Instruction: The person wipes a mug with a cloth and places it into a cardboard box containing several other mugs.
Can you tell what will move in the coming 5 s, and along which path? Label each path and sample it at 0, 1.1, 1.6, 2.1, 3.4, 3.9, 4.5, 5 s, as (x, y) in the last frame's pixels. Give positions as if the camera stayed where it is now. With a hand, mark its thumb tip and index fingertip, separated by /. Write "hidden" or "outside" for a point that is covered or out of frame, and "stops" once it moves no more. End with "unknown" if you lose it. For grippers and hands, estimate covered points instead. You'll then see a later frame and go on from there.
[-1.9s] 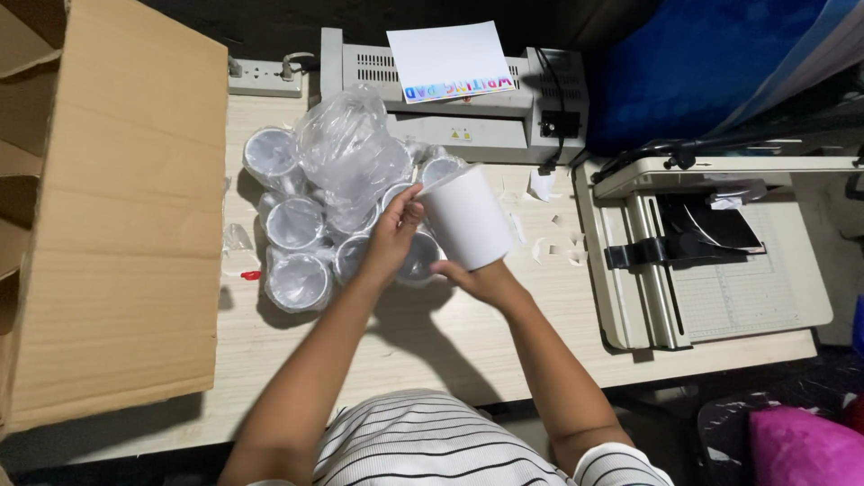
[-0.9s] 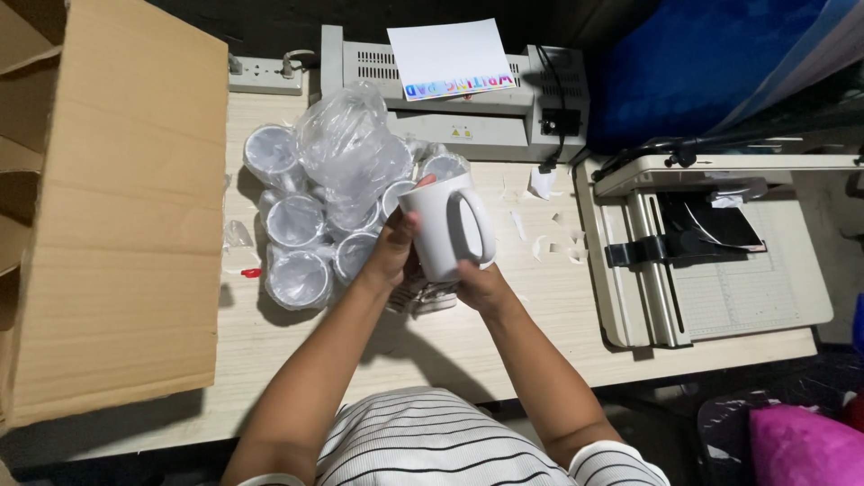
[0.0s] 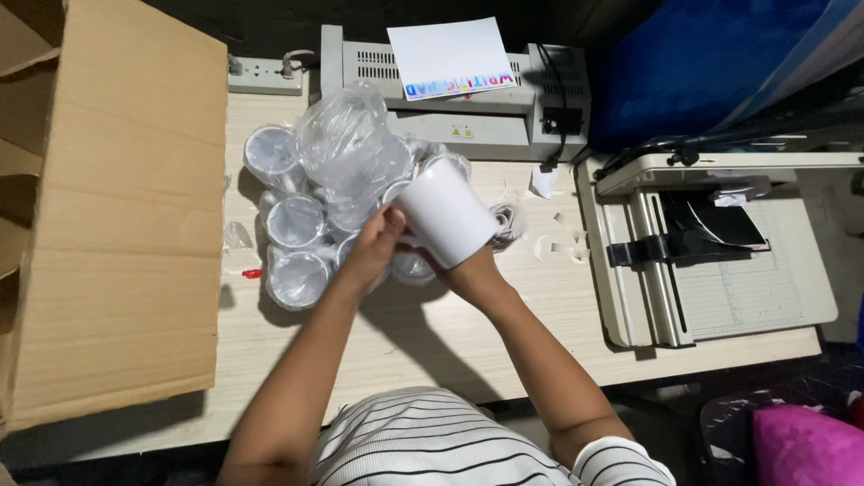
white ceramic mug: (445, 213) (429, 212) (467, 241) (464, 227) (457, 272) (434, 220) (416, 217) (429, 235)
striped cloth: (505, 225) (525, 219) (497, 244) (502, 257) (472, 219) (465, 272) (474, 284) (441, 291)
left hand: (403, 215)/(407, 200) (416, 211)/(404, 187) (471, 268)/(438, 195) (471, 253)/(430, 186) (473, 285)/(425, 175) (426, 214)/(387, 173) (372, 197)/(397, 192) (412, 218)/(395, 209)
right hand: (421, 250)/(422, 223) (525, 238)/(508, 225) (509, 194)/(482, 199) (539, 190)/(503, 208) (484, 236)/(469, 236) (482, 213)/(459, 213) (458, 276)/(474, 288) (448, 238)/(437, 218)

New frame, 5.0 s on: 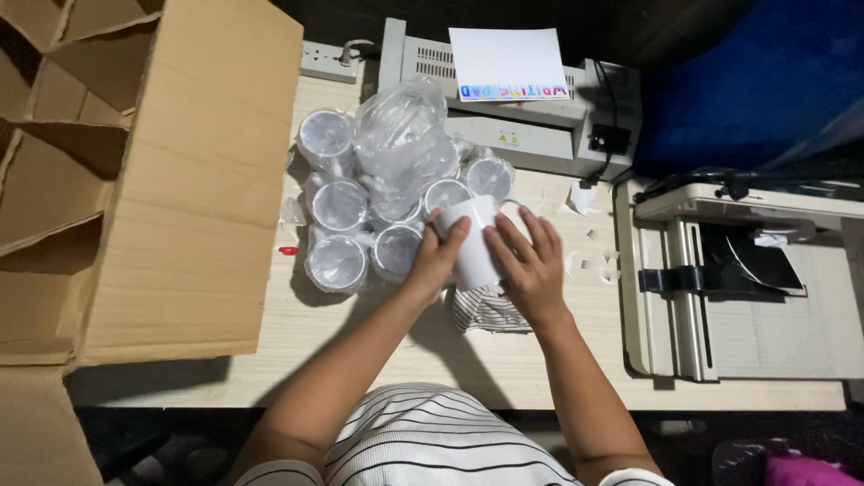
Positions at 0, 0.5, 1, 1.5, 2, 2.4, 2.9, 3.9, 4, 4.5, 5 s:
white ceramic mug: (474, 242) (563, 233) (529, 236) (466, 246) (463, 228) (459, 221) (458, 219) stops
clear plastic bag: (404, 140) (407, 144) (463, 198) (465, 196) (448, 202) (432, 210) (442, 206) (448, 225) (447, 226) (468, 203) (464, 209)
left hand: (460, 223)/(440, 211) (379, 143)/(380, 127) (415, 231)/(451, 196) (424, 244)/(448, 199) (418, 234)/(455, 204) (393, 222)/(405, 189) (409, 227)/(423, 210) (445, 212)/(425, 178) (465, 237)/(432, 174) (466, 238)/(443, 172) (460, 242)/(444, 174)
right hand: (493, 248)/(488, 227) (566, 225)/(554, 211) (518, 228)/(522, 203) (480, 226)/(477, 222) (487, 210)/(485, 205) (487, 208)/(485, 203) (485, 205)/(486, 198) (455, 198)/(467, 199) (453, 198)/(463, 199) (481, 209)/(502, 192) (489, 201)/(485, 204)

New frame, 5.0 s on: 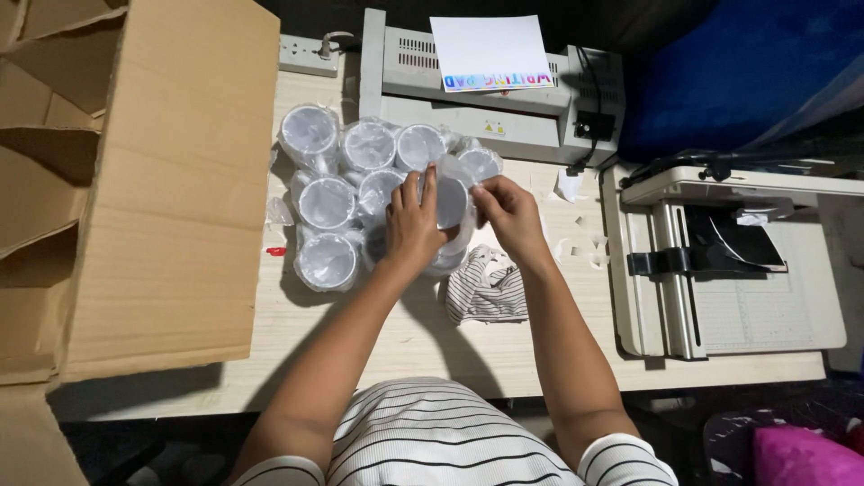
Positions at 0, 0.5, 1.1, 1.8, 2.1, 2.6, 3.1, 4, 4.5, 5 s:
white ceramic mug: (444, 205) (433, 208) (437, 201) (438, 202) (440, 203) (436, 209) (430, 204) (382, 103) outside outside
clear plastic bag: (452, 200) (429, 208) (437, 207) (436, 194) (438, 198) (435, 204) (427, 200) (366, 101) outside outside
left hand: (449, 234)/(430, 166) (412, 232)/(405, 247) (436, 214)/(432, 221) (438, 240)/(436, 229) (442, 230)/(441, 220) (441, 217)/(439, 206) (427, 216)/(424, 194) (401, 116)/(387, 67) outside outside
right hand: (477, 191)/(473, 194) (442, 189)/(451, 174) (457, 188)/(455, 178) (441, 240)/(452, 217) (447, 228)/(449, 217) (447, 216)/(442, 181) (437, 205)/(439, 193) (408, 122)/(408, 100) outside outside

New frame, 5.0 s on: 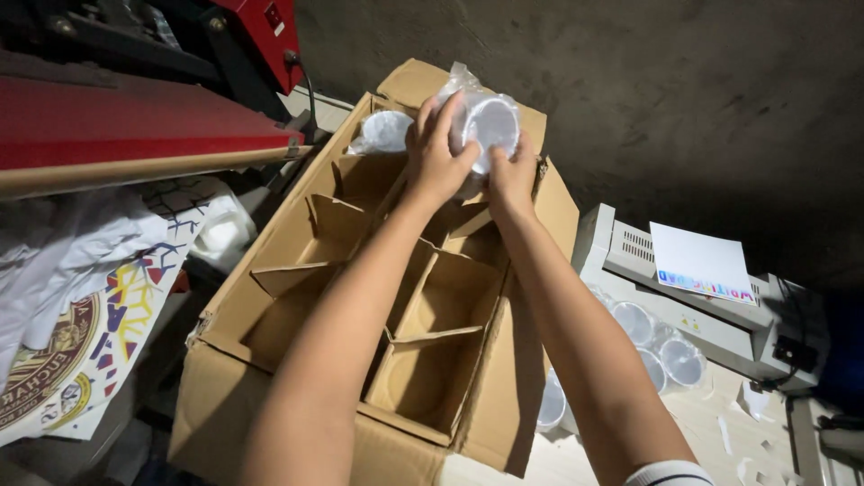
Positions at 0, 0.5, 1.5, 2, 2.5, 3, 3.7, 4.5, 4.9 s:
white ceramic mug: (486, 130) (470, 132) (459, 150) (452, 155) (444, 154) (447, 148) (445, 155) stops
clear plastic bag: (477, 119) (469, 129) (457, 150) (452, 155) (444, 154) (447, 148) (445, 155) stops
left hand: (477, 146)/(462, 92) (462, 141)/(437, 104) (450, 162)/(442, 135) (429, 150)/(430, 155) (433, 153)/(437, 147) (445, 182)/(441, 174) (437, 165)/(439, 166) (445, 178)/(439, 179) (438, 169)/(440, 167)
right hand: (493, 147)/(500, 126) (491, 142)/(499, 121) (479, 155)/(482, 146) (475, 161)/(479, 142) (461, 154)/(460, 143) (449, 163)/(446, 155) (474, 144)/(470, 134) (464, 158)/(463, 151) (473, 169)/(461, 160)

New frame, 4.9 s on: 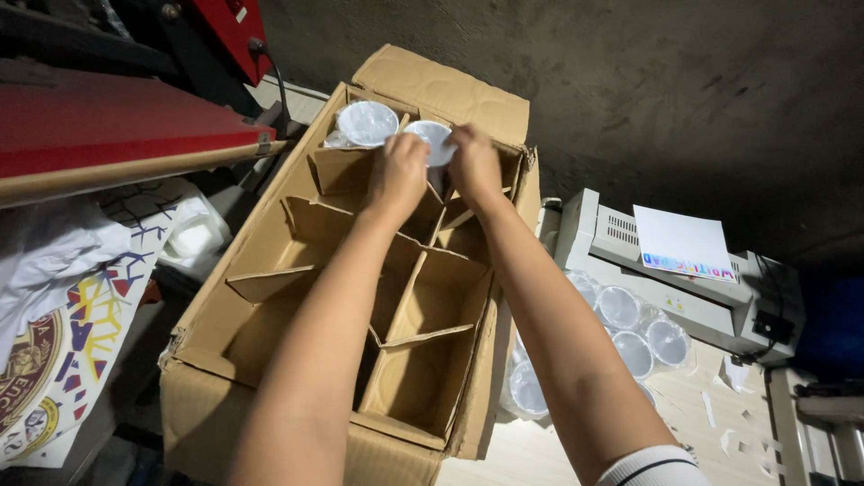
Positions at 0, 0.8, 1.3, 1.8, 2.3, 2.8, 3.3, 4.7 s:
white ceramic mug: (429, 144) (444, 155) (448, 215) hidden hidden hidden hidden hidden
clear plastic bag: (429, 144) (444, 155) (448, 215) hidden hidden hidden hidden hidden
white ceramic mug: hidden (667, 430) (667, 430) (684, 433) (683, 431) (706, 439) (690, 444) (694, 459)
clear plastic bag: hidden (665, 432) (665, 432) (682, 435) (681, 433) (704, 439) (693, 439) (690, 458)
left hand: (424, 156)/(426, 154) (441, 170)/(439, 165) (607, 385)/(600, 365) (616, 420)/(614, 402) (613, 412)/(619, 394) (621, 421)/(616, 394) (603, 413)/(607, 394) (626, 449)/(610, 436)
right hand: (460, 155)/(447, 146) (489, 208)/(492, 189) (608, 402)/(612, 386) (638, 418)/(645, 395) (626, 411)/(617, 392) (640, 414)/(646, 396) (654, 405)/(650, 409) outside/(652, 480)

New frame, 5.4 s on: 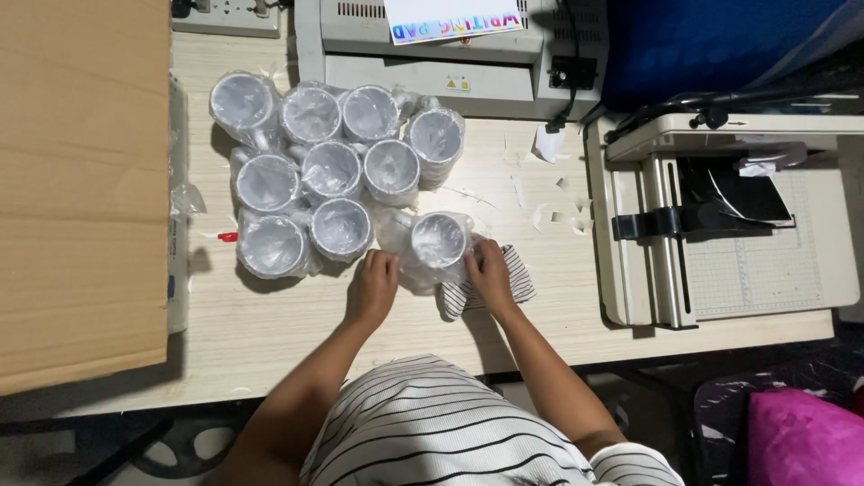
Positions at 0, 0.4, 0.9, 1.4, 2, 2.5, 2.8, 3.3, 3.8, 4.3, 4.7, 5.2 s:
white ceramic mug: (439, 242) (439, 240) (435, 242) (434, 241) (430, 242) (446, 234) (419, 196) (361, 153) (396, 145) (378, 165) (393, 184) (416, 194)
clear plastic bag: (428, 248) (428, 240) (425, 243) (428, 233) (418, 236) (426, 231) (400, 210) (350, 188) (300, 145) (289, 139) (299, 141) (299, 141)
left hand: (394, 262)/(387, 264) (444, 280)/(450, 266) (401, 274)/(400, 268) (407, 233)/(399, 212) (393, 215)/(388, 211) (402, 218)/(399, 207) (379, 198)/(364, 177) (316, 197)/(306, 160) (274, 176)/(246, 155) (299, 188)/(290, 186) (322, 196)/(306, 185) (371, 173)/(413, 175)
right hand: (466, 255)/(472, 241) (470, 241)/(470, 210) (468, 230)/(470, 223) (462, 236)/(461, 221) (416, 265)/(441, 206) (434, 263)/(466, 197) (404, 225)/(441, 153) (358, 164)/(401, 107) (385, 161)/(437, 97) (365, 197)/(392, 124) (379, 221)/(407, 146) (413, 258)/(447, 192)

